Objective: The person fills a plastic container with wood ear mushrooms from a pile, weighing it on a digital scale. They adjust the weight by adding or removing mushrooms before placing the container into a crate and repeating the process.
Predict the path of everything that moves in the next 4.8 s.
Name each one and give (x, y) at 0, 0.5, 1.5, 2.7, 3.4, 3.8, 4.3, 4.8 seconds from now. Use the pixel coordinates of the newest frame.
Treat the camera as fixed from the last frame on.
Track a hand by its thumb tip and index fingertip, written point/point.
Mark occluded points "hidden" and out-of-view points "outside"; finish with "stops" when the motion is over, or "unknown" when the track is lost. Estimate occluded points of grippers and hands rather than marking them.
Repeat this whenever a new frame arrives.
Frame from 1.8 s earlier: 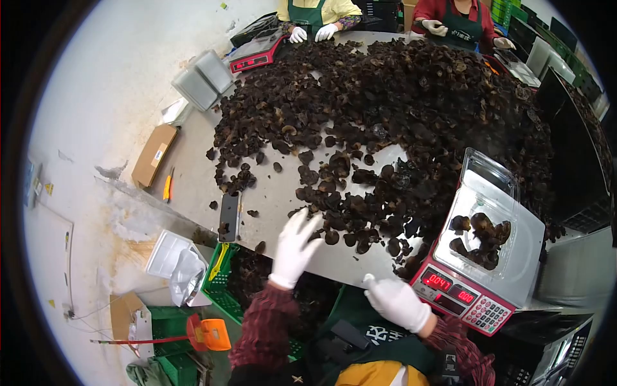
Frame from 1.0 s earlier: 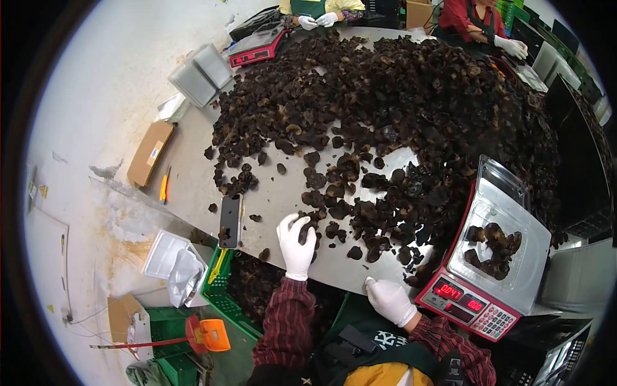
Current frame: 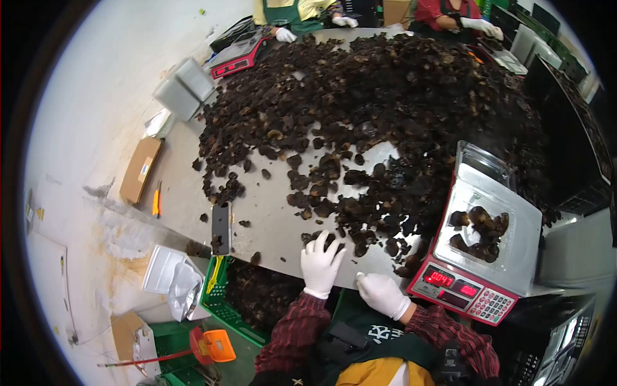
handful of dark wood ear mushrooms: (327, 246) (370, 217) (471, 231) stops
brown curled wood ear mushroom: hidden hidden hidden hidden (476, 203) (455, 234) (426, 268) (255, 261)
round brown wood ear mushroom: hidden hidden hidden (502, 218) (488, 209) (508, 221) hidden hidden
small brown wood ear mushroom: hidden hidden hidden (533, 171) (533, 171) (533, 171) (489, 159) hidden
left hand: (344, 253)/(337, 239) (389, 220)/(384, 211) (344, 200)/(346, 193) (485, 233)/(498, 211) (473, 201)/(484, 188) (462, 220)/(491, 208) (433, 260)/(442, 260) (293, 276)/(291, 259)
right hand: (359, 284)/(363, 285) (518, 251)/(524, 243) (512, 243)/(514, 234) (514, 233)/(518, 222) (494, 218)/(500, 217) (514, 215)/(519, 218) (483, 167)/(489, 168) (476, 161)/(481, 159)

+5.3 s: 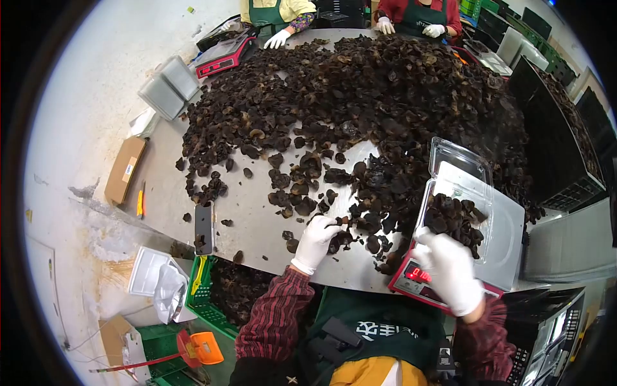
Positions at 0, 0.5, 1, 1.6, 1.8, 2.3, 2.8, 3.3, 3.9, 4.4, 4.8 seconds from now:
handful of dark wood ear mushrooms: (337, 239) (289, 217) (431, 207) (451, 218) (451, 218) (451, 218) (451, 218) hidden hidden hidden hidden
handful of dark wood ear mushrooms: hidden hidden hidden (315, 223) (295, 234) (295, 236) (301, 202) (460, 214) (452, 219) stops
handful of dark wood ear mushrooms: hidden hidden hidden hidden hidden hidden hidden hidden (291, 200) (296, 188) (336, 203)
left hand: (336, 233)/(339, 226) (288, 221)/(288, 208) (416, 208)/(421, 197) (319, 234)/(320, 227) (296, 235)/(296, 228) (290, 237)/(291, 231) (307, 206)/(310, 202) (457, 235)/(468, 218) (272, 233)/(273, 229) (307, 205)/(311, 198) (332, 203)/(336, 196)
right hand: (413, 253)/(419, 231) (363, 233)/(362, 231) (478, 233)/(483, 224) (473, 245)/(472, 231) (409, 255)/(408, 240) (337, 248)/(337, 247) (447, 241)/(450, 230) (485, 244)/(489, 228) (514, 249)/(515, 237) (516, 252)/(517, 242) (500, 249)/(501, 241)

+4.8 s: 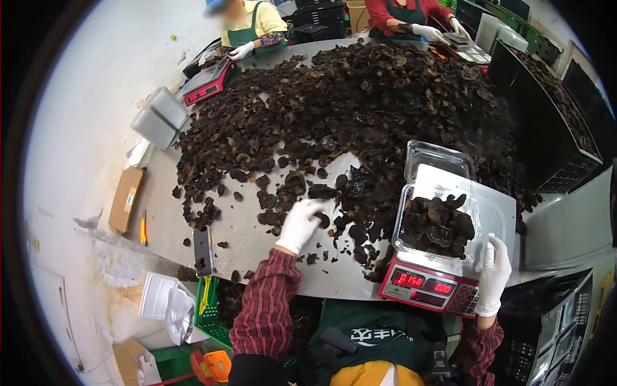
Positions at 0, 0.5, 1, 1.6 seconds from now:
handful of dark wood ear mushrooms: (319, 218) (278, 200) (414, 202) (422, 214)
left hand: (316, 218)/(320, 211) (281, 215)/(282, 213) (407, 215)/(415, 211) (397, 217)/(404, 207)
right hand: (489, 246)/(489, 237) (485, 245)/(484, 238) (470, 244)/(472, 234) (479, 243)/(481, 235)

